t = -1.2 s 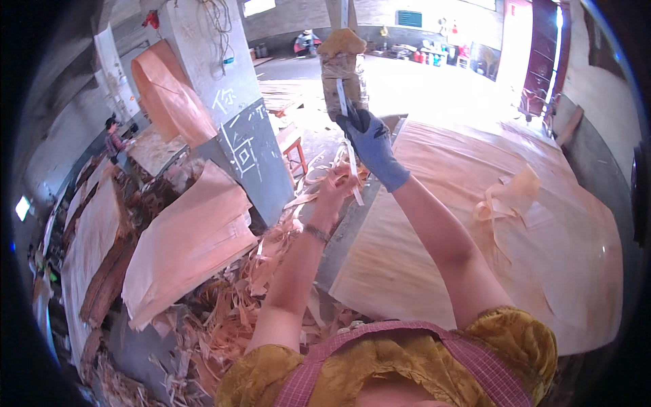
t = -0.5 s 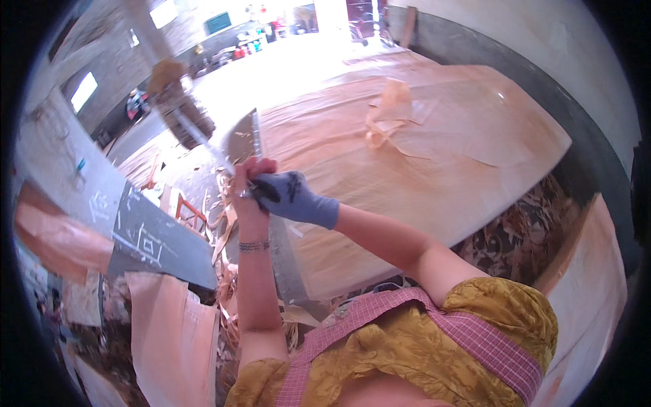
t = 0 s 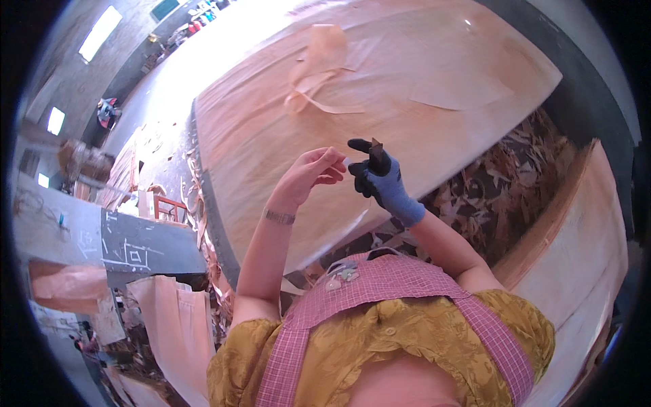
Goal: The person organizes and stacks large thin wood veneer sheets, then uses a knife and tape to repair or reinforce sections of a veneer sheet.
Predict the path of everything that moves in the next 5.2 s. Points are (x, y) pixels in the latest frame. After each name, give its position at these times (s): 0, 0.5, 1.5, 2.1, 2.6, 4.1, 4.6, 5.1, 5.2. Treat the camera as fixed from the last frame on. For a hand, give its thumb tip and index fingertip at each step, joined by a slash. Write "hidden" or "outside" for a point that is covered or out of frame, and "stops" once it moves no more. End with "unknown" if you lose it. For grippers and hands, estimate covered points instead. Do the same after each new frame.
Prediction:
small dark knife: (377, 154) (454, 134) (453, 55) (462, 71) (489, 78) (529, 105) (506, 112) (494, 108) (485, 111)
white tape strip: (349, 163) (430, 123) (470, 80) (454, 77) (481, 80) (522, 106) (498, 111) (489, 111) (481, 114)
left hand: (331, 148)/(341, 161) (415, 106)/(409, 109) (434, 101)/(432, 96) (444, 82)/(445, 72) (448, 77)/(448, 71) (510, 105)/(512, 94) (500, 124)/(499, 108) (467, 106)/(463, 92) (469, 118)/(467, 104)
right hand: (352, 165)/(352, 146) (445, 136)/(440, 139) (452, 59)/(451, 63) (460, 73)/(459, 79) (486, 81)/(484, 84) (528, 109)/(528, 111) (503, 115)/(502, 119) (491, 112)/(489, 115) (484, 115)/(481, 118)

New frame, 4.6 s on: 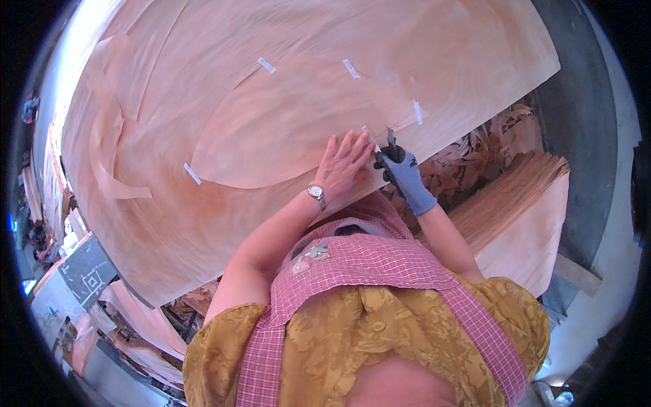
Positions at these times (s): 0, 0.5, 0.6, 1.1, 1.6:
small dark knife: (392, 143) (354, 153) (330, 160) (316, 164) (239, 223)
white tape strip: (372, 142) (340, 159) (318, 167) (304, 173) (228, 244)
left hand: (364, 173)/(373, 145) (289, 159)/(283, 134) (287, 184)/(287, 161) (285, 180)/(284, 168) (198, 140)/(194, 136)
right hand: (381, 153)/(378, 154) (341, 167)/(340, 164) (320, 174)/(319, 173) (307, 180)/(306, 181) (238, 238)/(239, 223)

